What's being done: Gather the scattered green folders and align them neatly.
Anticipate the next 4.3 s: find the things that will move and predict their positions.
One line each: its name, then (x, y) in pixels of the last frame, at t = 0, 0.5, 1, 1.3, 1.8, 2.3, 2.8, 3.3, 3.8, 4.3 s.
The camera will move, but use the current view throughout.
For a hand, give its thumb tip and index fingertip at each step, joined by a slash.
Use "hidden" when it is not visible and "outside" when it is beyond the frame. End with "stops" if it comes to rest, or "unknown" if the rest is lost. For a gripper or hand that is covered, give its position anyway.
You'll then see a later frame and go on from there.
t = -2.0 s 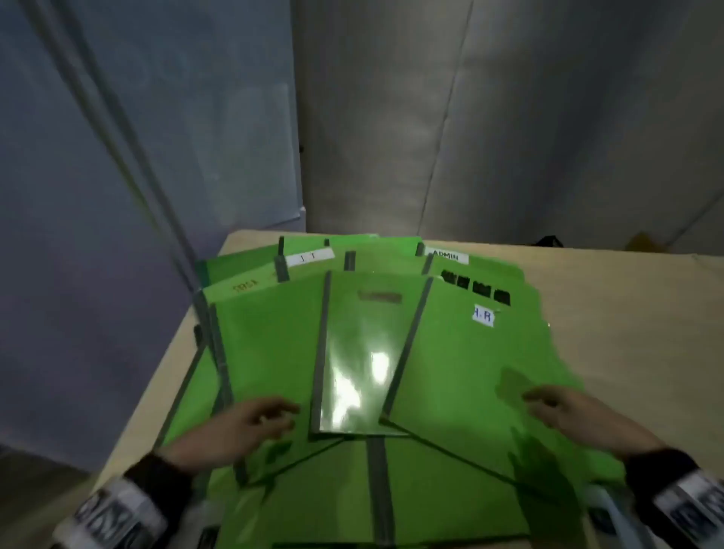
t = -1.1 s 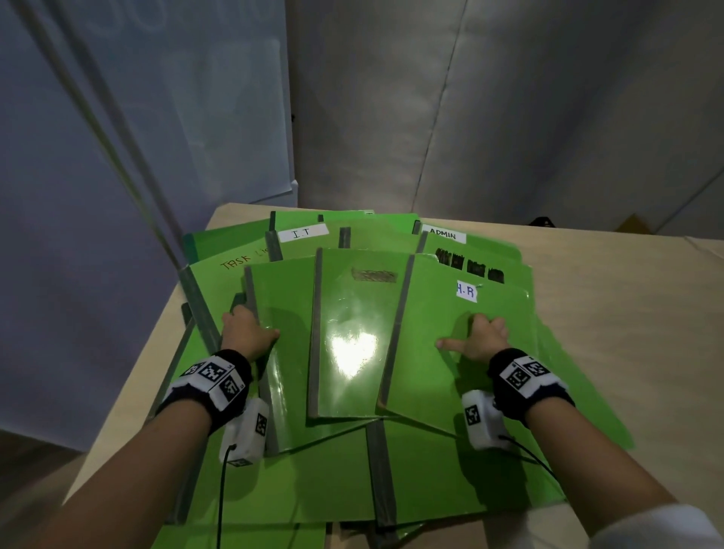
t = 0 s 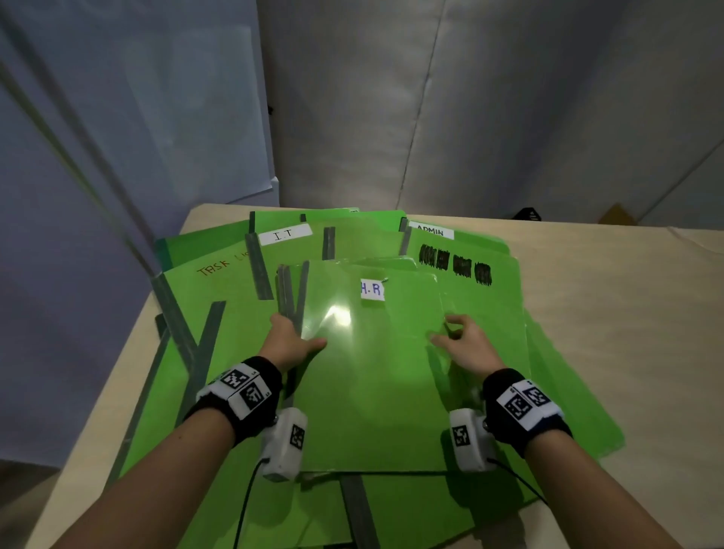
green folder with blue H.R label: (371, 362) (415, 401) (328, 364) (331, 370) (317, 385) (319, 368) (357, 360) (344, 310) (324, 317) (347, 307)
green folder with blacked-out label: (469, 292) (469, 292) (420, 317) (426, 326) (418, 334) (407, 360) hidden hidden hidden hidden
green folder labeled TASK: (209, 289) (209, 289) (209, 289) (209, 289) (209, 289) (209, 289) (209, 289) (209, 289) (173, 303) (209, 298)
left hand: (327, 341)/(287, 322) (365, 361)/(338, 353) (267, 331)/(236, 322) (277, 333)/(238, 316) (277, 343)/(233, 327) (265, 324)/(238, 307) (282, 329)/(275, 327) (280, 311)/(274, 317) (260, 337)/(222, 331) (232, 341)/(227, 332)
right hand: (426, 337)/(443, 318) (495, 341)/(503, 327) (441, 332)/(450, 327) (447, 326)/(461, 319) (455, 325)/(460, 314) (451, 343)/(441, 334) (417, 354)/(438, 325) (396, 304)/(408, 292) (383, 315)/(406, 302) (406, 317)/(421, 304)

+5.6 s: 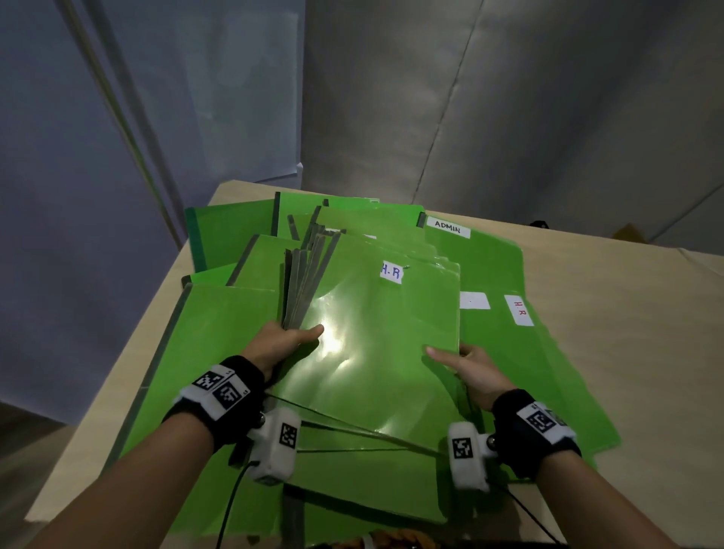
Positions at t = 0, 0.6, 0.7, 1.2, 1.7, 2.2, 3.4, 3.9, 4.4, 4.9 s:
green folder with blue H.R label: (376, 337) (361, 332) (359, 330) (354, 338) (351, 301) (349, 336) (327, 374) (325, 364) (335, 327) (344, 354)
green folder labeled IT: hidden hidden hidden hidden hidden hidden hidden (321, 203) (321, 165) (320, 211)
green folder with red H.R label: (511, 362) (511, 362) (511, 362) (511, 362) (511, 362) (511, 362) (471, 384) (476, 363) (454, 355) (452, 353)
long green folder with grey spine: (209, 351) (196, 375) (202, 346) (217, 289) hidden hidden hidden hidden hidden hidden
left hand: (326, 331)/(306, 341) (214, 349)/(160, 338) (216, 333)/(181, 322) (278, 290)/(268, 301) (293, 291)/(273, 280) (298, 336)/(273, 342) (274, 312)/(247, 317) (263, 306)/(256, 293) (266, 288)/(270, 281) (285, 303)/(263, 302)
right hand: (422, 351)/(447, 343) (409, 346)/(421, 336) (406, 347)/(419, 336) (399, 354)/(434, 330) (398, 308)/(428, 293) (404, 340)/(433, 342) (480, 362)/(549, 357) (512, 330)/(535, 329) (460, 317)/(472, 302) (452, 337)/(481, 329)

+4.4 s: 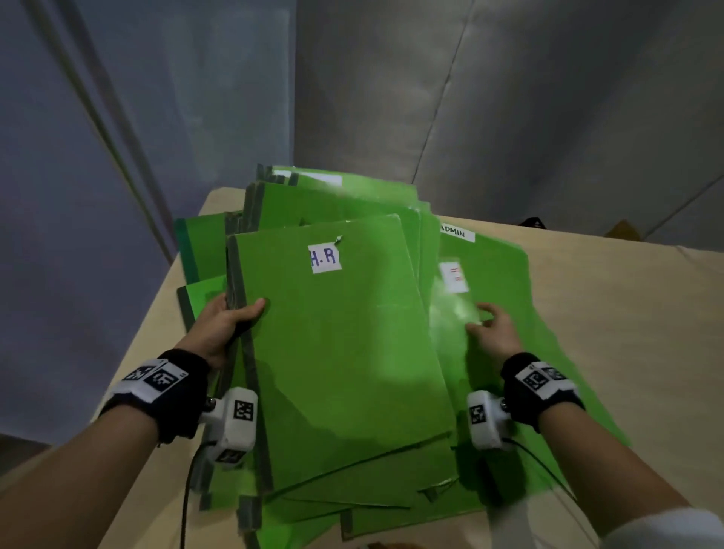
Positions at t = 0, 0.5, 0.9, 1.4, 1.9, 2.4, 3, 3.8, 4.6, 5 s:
green folder with blue H.R label: (339, 345) (348, 371) (355, 390) (356, 386) (343, 358) (352, 367) (377, 389) (367, 386) (382, 396) (391, 401)
green folder labeled IT: (328, 183) (327, 231) hidden hidden hidden hidden hidden hidden hidden hidden
green folder labeled ADMIN: (489, 272) (489, 272) (489, 272) (492, 290) (443, 280) hidden hidden hidden hidden hidden
green folder labeled DOCUMENT: hidden (573, 409) (573, 409) (573, 409) (573, 409) (573, 409) (513, 386) (487, 337) hidden hidden
bright green folder with dark spine: (204, 300) (204, 300) (204, 300) (204, 300) (204, 300) (204, 300) (204, 300) (204, 300) (204, 300) (234, 344)
left hand: (266, 306)/(269, 299) (286, 320)/(261, 317) (297, 338)/(268, 319) (292, 340)/(272, 316) (277, 309)/(250, 298) (296, 315)/(271, 299) (316, 318)/(275, 320) (315, 322)/(296, 316) (328, 333)/(286, 342) (228, 342)/(183, 331)
right hand: (467, 328)/(478, 311) (460, 349)/(488, 338) (450, 338)/(450, 337) (469, 324)/(469, 318) (460, 350)/(439, 330) (439, 354)/(449, 328) (509, 362)/(565, 358) (494, 301)/(523, 297) (480, 320)/(479, 331) (466, 335)/(478, 343)

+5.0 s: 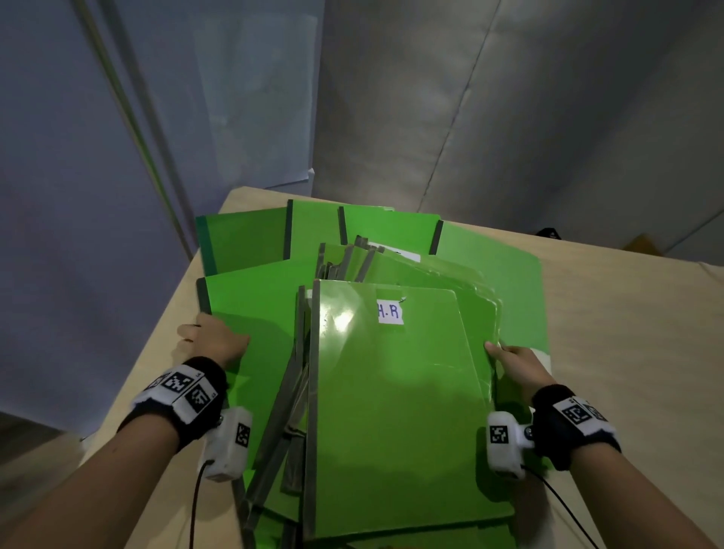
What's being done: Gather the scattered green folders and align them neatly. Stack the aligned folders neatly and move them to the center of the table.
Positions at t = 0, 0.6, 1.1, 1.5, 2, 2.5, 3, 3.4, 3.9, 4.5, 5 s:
green folder with blue H.R label: (402, 405) (383, 398) (379, 396) (378, 401) (389, 375) (388, 375) (409, 374) (400, 386) (394, 384) (412, 323) (458, 267)
green folder labeled IT: hidden hidden hidden hidden hidden hidden hidden hidden hidden (399, 133) (503, 28)
bright green folder with dark spine: (255, 340) (272, 281) hidden hidden hidden hidden hidden hidden hidden hidden hidden
left hand: (244, 338)/(201, 325) (270, 293)/(257, 255) (311, 283)/(284, 273) (316, 313)/(283, 307) (344, 337)/(303, 336) (345, 341)/(296, 317) (363, 334)/(318, 307) (353, 348)/(309, 331) (355, 350)/(311, 340) (360, 297)/(301, 247) (391, 272)/(348, 207)
right hand: (480, 343)/(491, 352) (454, 350)/(471, 343) (439, 347)/(474, 335) (438, 356)/(471, 345) (446, 355)/(475, 346) (440, 353)/(474, 343) (458, 349)/(494, 354) (441, 351)/(482, 350) (436, 353)/(480, 348) (462, 292)/(516, 277) (524, 280)/(576, 218)

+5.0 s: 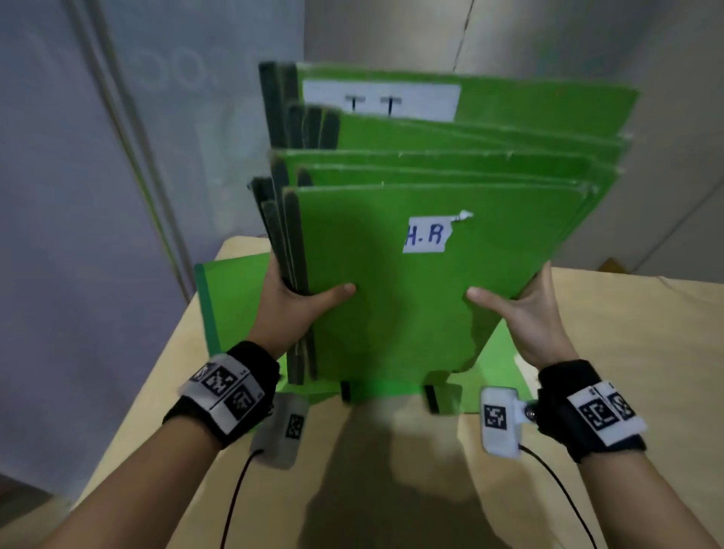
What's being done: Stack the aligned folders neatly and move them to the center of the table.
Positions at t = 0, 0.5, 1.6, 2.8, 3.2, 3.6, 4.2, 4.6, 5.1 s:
green folder with blue H.R label: (413, 283) (424, 320) (415, 306) (438, 342) (398, 335) (356, 322) (346, 316) (323, 313) (345, 328)
bright green folder with dark spine: hidden (440, 179) (434, 163) (353, 321) hidden hidden hidden hidden hidden
green folder with teal spine: (238, 306) (238, 306) (238, 306) (238, 306) (252, 309) (244, 309) (257, 293) (250, 286) (261, 292)
pale green folder with white tab: (492, 368) (492, 368) (492, 368) (492, 368) (465, 275) (419, 268) (394, 263) hidden hidden
light green folder with black spine: (289, 259) (289, 259) (289, 259) (289, 259) (315, 287) (291, 270) (279, 249) hidden hidden
left hand: (357, 289)/(321, 241) (377, 228)/(318, 174) (377, 325)/(342, 288) (366, 323)/(347, 317) (308, 337)/(271, 309) (265, 326)/(242, 317) (275, 292)/(242, 302) (275, 313)/(268, 310) (299, 311)/(294, 319)
right hand: (463, 287)/(507, 238) (525, 229)/(546, 204) (440, 334)/(463, 309) (472, 337)/(510, 327) (426, 329)/(476, 329) (391, 323)/(430, 324) (401, 312)/(442, 315) (374, 312)/(400, 310) (382, 324)/(411, 330)

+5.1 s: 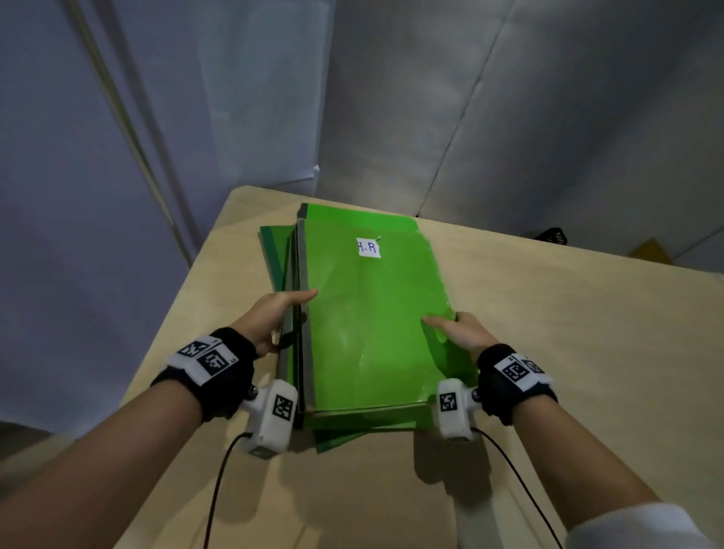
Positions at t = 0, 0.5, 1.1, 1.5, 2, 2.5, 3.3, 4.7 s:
green folder with blue H.R label: (371, 315) (377, 356) (432, 307) (449, 294) (446, 324) (475, 369) (464, 354) (467, 319)
bright green folder with dark spine: hidden hidden (476, 142) (557, 92) (528, 130) (557, 169) (531, 161) (547, 149)
green folder with teal spine: (279, 277) (277, 307) (323, 196) (310, 90) hidden hidden hidden hidden
left hand: (322, 296)/(313, 300) (337, 355)/(304, 358) (358, 337)/(325, 285) (362, 317)/(338, 240) (428, 269)/(363, 183) outside/(402, 65) (330, 66)/(438, 132) (419, 294)/(378, 231)
right hand: (415, 314)/(443, 318) (427, 357)/(454, 349) (476, 353)/(479, 334) (495, 350)/(531, 315) (546, 299)/(586, 252) outside (686, 193)/(693, 154) (544, 333)/(545, 285)

